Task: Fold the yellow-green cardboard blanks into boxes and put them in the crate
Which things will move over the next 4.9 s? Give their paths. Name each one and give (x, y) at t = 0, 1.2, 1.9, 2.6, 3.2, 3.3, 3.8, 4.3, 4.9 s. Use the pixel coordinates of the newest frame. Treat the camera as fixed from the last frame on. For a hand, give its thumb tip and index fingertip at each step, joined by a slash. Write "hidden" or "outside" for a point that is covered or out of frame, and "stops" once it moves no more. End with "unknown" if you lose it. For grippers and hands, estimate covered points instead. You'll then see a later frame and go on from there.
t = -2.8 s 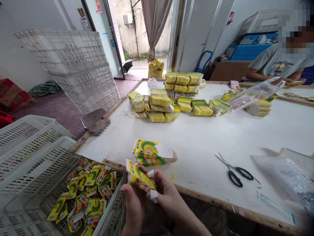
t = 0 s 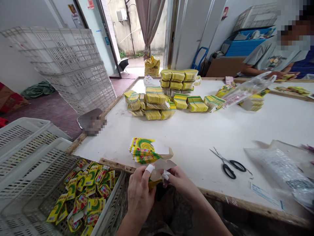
yellow-green cardboard box blank: (155, 178) (154, 175) (158, 183) (152, 179) (128, 178) (107, 179) hidden hidden hidden
yellow-green cardboard box blank: (145, 146) (145, 146) (145, 146) (145, 146) (145, 146) (145, 146) (137, 159) (137, 176) (150, 188)
left hand: (149, 180)/(150, 167) (150, 175)/(149, 163) (154, 187)/(154, 167) (153, 189)/(148, 171) (125, 186)/(117, 171) (110, 189)/(97, 174) (122, 187)/(125, 167) (125, 177)/(141, 168) (158, 208)/(155, 171)
right hand: (158, 171)/(156, 175) (164, 175)/(163, 173) (157, 185)/(152, 167) (163, 183)/(156, 178) (153, 167)/(153, 153) (155, 157)/(153, 146) (148, 170)/(146, 154) (141, 189)/(143, 178) (155, 190)/(149, 191)

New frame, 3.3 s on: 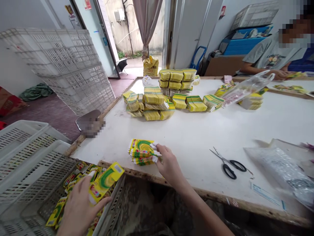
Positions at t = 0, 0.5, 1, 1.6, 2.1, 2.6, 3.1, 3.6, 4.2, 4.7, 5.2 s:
yellow-green cardboard box blank: (144, 146) (135, 162) (135, 180) (149, 192) (144, 185) (149, 190) (155, 193) (150, 186) (135, 182) hidden hidden
yellow-green cardboard box blank: hidden (142, 147) (142, 147) (142, 147) (142, 147) (142, 147) (142, 147) (142, 147) (142, 147) (140, 146) (123, 186)
left hand: (109, 193)/(96, 178) (120, 191)/(124, 170) (123, 182)/(140, 171) (158, 212)/(154, 174) (153, 189)/(138, 168) (157, 194)/(142, 174) (159, 197)/(152, 179) (150, 192)/(144, 174) (138, 188)/(130, 172) (124, 186)/(120, 177) (106, 191)/(128, 178)
right hand: (154, 159)/(152, 148) (147, 173)/(145, 157) (140, 193)/(142, 181) (154, 194)/(148, 195) (161, 191)/(161, 176) unknown

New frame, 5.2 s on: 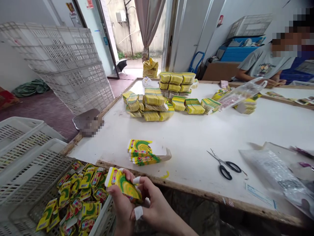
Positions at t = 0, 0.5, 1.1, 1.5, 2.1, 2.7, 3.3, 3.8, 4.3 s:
yellow-green cardboard box blank: (124, 184) (141, 201) (140, 183) (150, 192) (153, 191) (148, 186) (137, 180) hidden hidden
yellow-green cardboard box blank: (142, 147) (142, 147) (142, 147) (142, 147) (142, 147) (142, 147) (142, 147) (138, 148) (128, 184)
left hand: (107, 188)/(128, 176) (132, 189)/(136, 174) (151, 186)/(138, 171) (155, 194)/(143, 174) (156, 196)/(150, 180) (149, 191)/(144, 175) (138, 185)/(128, 170) (119, 187)/(113, 177) (118, 186)/(131, 175)
right hand: (129, 215)/(133, 187) (162, 186)/(152, 193) (157, 196)/(154, 181) (154, 173)/(152, 185) (151, 183)/(148, 181) (158, 184)/(149, 174) (146, 179)/(146, 160) (153, 158)/(147, 147) (133, 206)/(137, 186)

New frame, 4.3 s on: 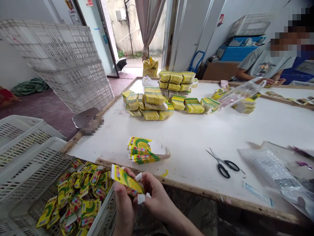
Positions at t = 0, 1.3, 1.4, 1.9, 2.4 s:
yellow-green cardboard box blank: (128, 181) (152, 195) (152, 193) (153, 190) (147, 183)
left hand: (117, 183)/(131, 173) (157, 200)/(147, 174) (156, 200)/(149, 176) (152, 198)/(149, 173) (146, 189)/(141, 171)
right hand: (132, 203)/(137, 184) (157, 171)/(150, 178) (163, 174)/(151, 178) (150, 185)/(147, 180) (156, 185)/(146, 173)

